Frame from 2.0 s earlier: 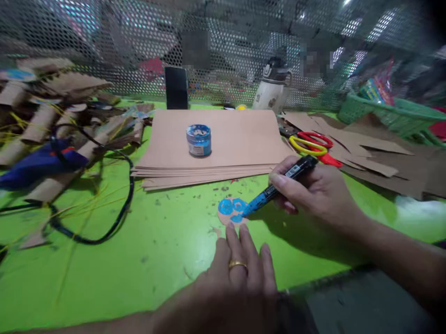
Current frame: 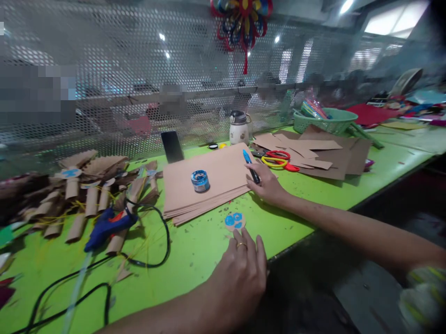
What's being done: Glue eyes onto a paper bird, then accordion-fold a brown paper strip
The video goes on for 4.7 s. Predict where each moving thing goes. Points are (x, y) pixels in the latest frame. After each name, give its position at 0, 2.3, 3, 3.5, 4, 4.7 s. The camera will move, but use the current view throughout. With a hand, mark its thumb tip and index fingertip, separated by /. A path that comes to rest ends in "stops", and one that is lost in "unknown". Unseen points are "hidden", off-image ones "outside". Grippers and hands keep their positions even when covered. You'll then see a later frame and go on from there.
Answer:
black marker with blue paint on tip: (251, 167) (199, 144) stops
small blue paint jar: (200, 181) (199, 153) stops
right hand: (250, 181)/(245, 167) (195, 145)/(197, 143) (240, 203)/(244, 209) (240, 207)/(243, 213) (250, 214)/(246, 217) (242, 212)/(244, 216)

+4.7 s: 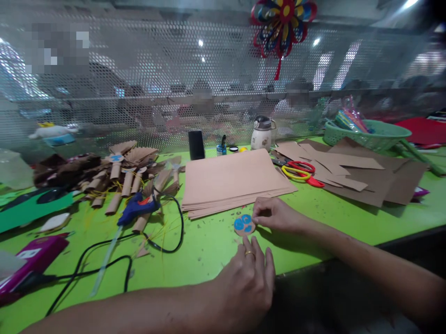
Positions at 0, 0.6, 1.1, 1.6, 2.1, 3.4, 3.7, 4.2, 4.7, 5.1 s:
round paper cutout with blue painted eyes: (244, 225) (257, 190) (252, 196) (248, 196) (242, 193) (254, 183) stops
blue hot glue gun: (138, 209) (138, 209) (138, 209) (138, 209) (138, 209) (138, 209) (145, 202) (118, 215) stops
left hand: (273, 286)/(272, 250) (252, 201)/(248, 203) (253, 208)/(250, 209) (251, 203)/(246, 210) (240, 197)/(238, 205) (127, 226)/(127, 213) (147, 212)/(151, 207) (119, 237)/(127, 221) (118, 239)/(134, 232) (138, 239)/(146, 234)
right hand: (254, 219)/(256, 223) (267, 190)/(267, 195) (264, 197)/(264, 200) (259, 196)/(259, 200) (251, 194)/(251, 198) (261, 185)/(264, 191) (262, 184)/(265, 190) stops

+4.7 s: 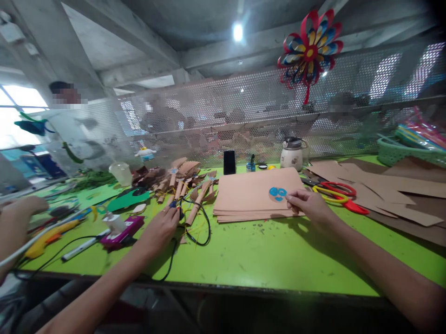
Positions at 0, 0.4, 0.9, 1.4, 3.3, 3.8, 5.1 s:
blue hot glue gun: (175, 206) (175, 205) (191, 188) (198, 193) (195, 161) (233, 179) (229, 184)
brown paper bird with pleated wings: (198, 201) (198, 201) (198, 201) (198, 201) (198, 201) (198, 201) (188, 172)
left hand: (173, 223)/(182, 221) (184, 226)/(188, 224) (196, 202)/(202, 196) (198, 210)/(204, 204) (200, 173)/(195, 179) (232, 185)/(229, 191) (195, 188)/(193, 193)

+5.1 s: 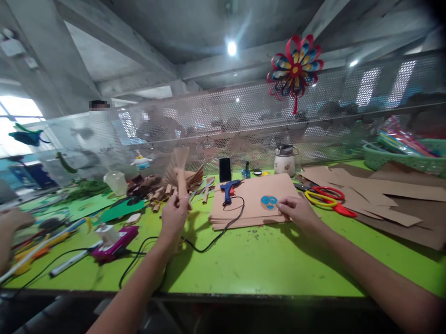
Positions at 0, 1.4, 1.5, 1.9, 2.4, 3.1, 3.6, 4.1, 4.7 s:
round paper cutout with blue painted eyes: (269, 202) (241, 208) (241, 208) (242, 208) (239, 207) (234, 202) (207, 191) (207, 191) (203, 189)
blue hot glue gun: (229, 188) (229, 188) (229, 188) (229, 188) (229, 188) (229, 188) (229, 188) (224, 184) (220, 181)
brown paper bird with pleated wings: (182, 181) (235, 190) (236, 190) (236, 189) (235, 187) (227, 186) (197, 181) (199, 179) (195, 179)
left hand: (190, 196)/(188, 201) (241, 215)/(243, 213) (240, 214)/(244, 213) (239, 211)/(244, 208) (237, 207)/(241, 206) (228, 203)/(231, 201) (206, 194)/(210, 194) (206, 195)/(209, 195) (203, 194)/(205, 192)
right hand: (275, 205)/(279, 211) (248, 209)/(251, 216) (248, 210)/(252, 216) (248, 209)/(252, 217) (249, 208)/(250, 217) (263, 204)/(269, 218) (254, 201)/(257, 211) unknown

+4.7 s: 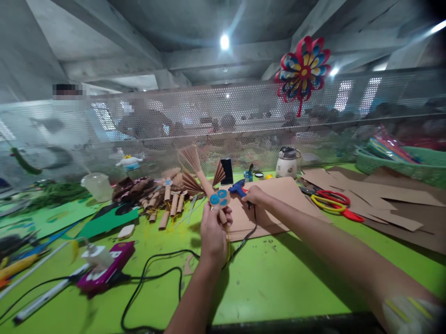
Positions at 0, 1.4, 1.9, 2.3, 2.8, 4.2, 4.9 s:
round paper cutout with blue painted eyes: (220, 199) (239, 206) (252, 212) (255, 214) stops
blue hot glue gun: (238, 188) (303, 189) (287, 205) stops
brown paper bird with pleated wings: (207, 186) (230, 188) (244, 191) (246, 192) (246, 192) (248, 193) (251, 193)
left hand: (221, 205)/(221, 202) (238, 209)/(239, 207) (252, 214)/(250, 212) (253, 215)/(253, 214) (253, 216)/(254, 215) (253, 216)/(257, 217) (255, 216)/(258, 219)
right hand: (241, 200)/(243, 201) (298, 203)/(284, 195) (292, 219)/(285, 233) (289, 216)/(289, 235) stops

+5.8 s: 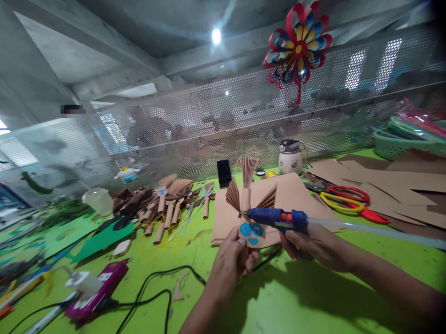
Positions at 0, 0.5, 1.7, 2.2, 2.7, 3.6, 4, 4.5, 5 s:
round paper cutout with blue painted eyes: (252, 233) (250, 233) (251, 234) (251, 234) (250, 233) (251, 234) (251, 235) (236, 226) (216, 221)
blue hot glue gun: (280, 219) (282, 219) (286, 213) (286, 212) (286, 212) (286, 214) (286, 211) (300, 183) hidden
brown paper bird with pleated wings: (245, 203) (244, 203) (246, 202) (245, 202) (244, 201) (245, 202) (246, 202) (227, 201) (204, 198)
left hand: (248, 235)/(255, 233) (247, 235)/(254, 238) (247, 237)/(254, 240) (247, 236)/(255, 237) (246, 236)/(255, 236) (247, 236)/(254, 237) (248, 237)/(255, 238) (234, 229)/(239, 227) (216, 227)/(221, 227)
right hand: (284, 233)/(295, 259) (286, 233)/(295, 259) (290, 227)/(296, 250) (290, 228)/(298, 253) (291, 227)/(298, 252) (291, 229)/(296, 253) (292, 227)/(294, 248) (299, 193)/(290, 204) unknown

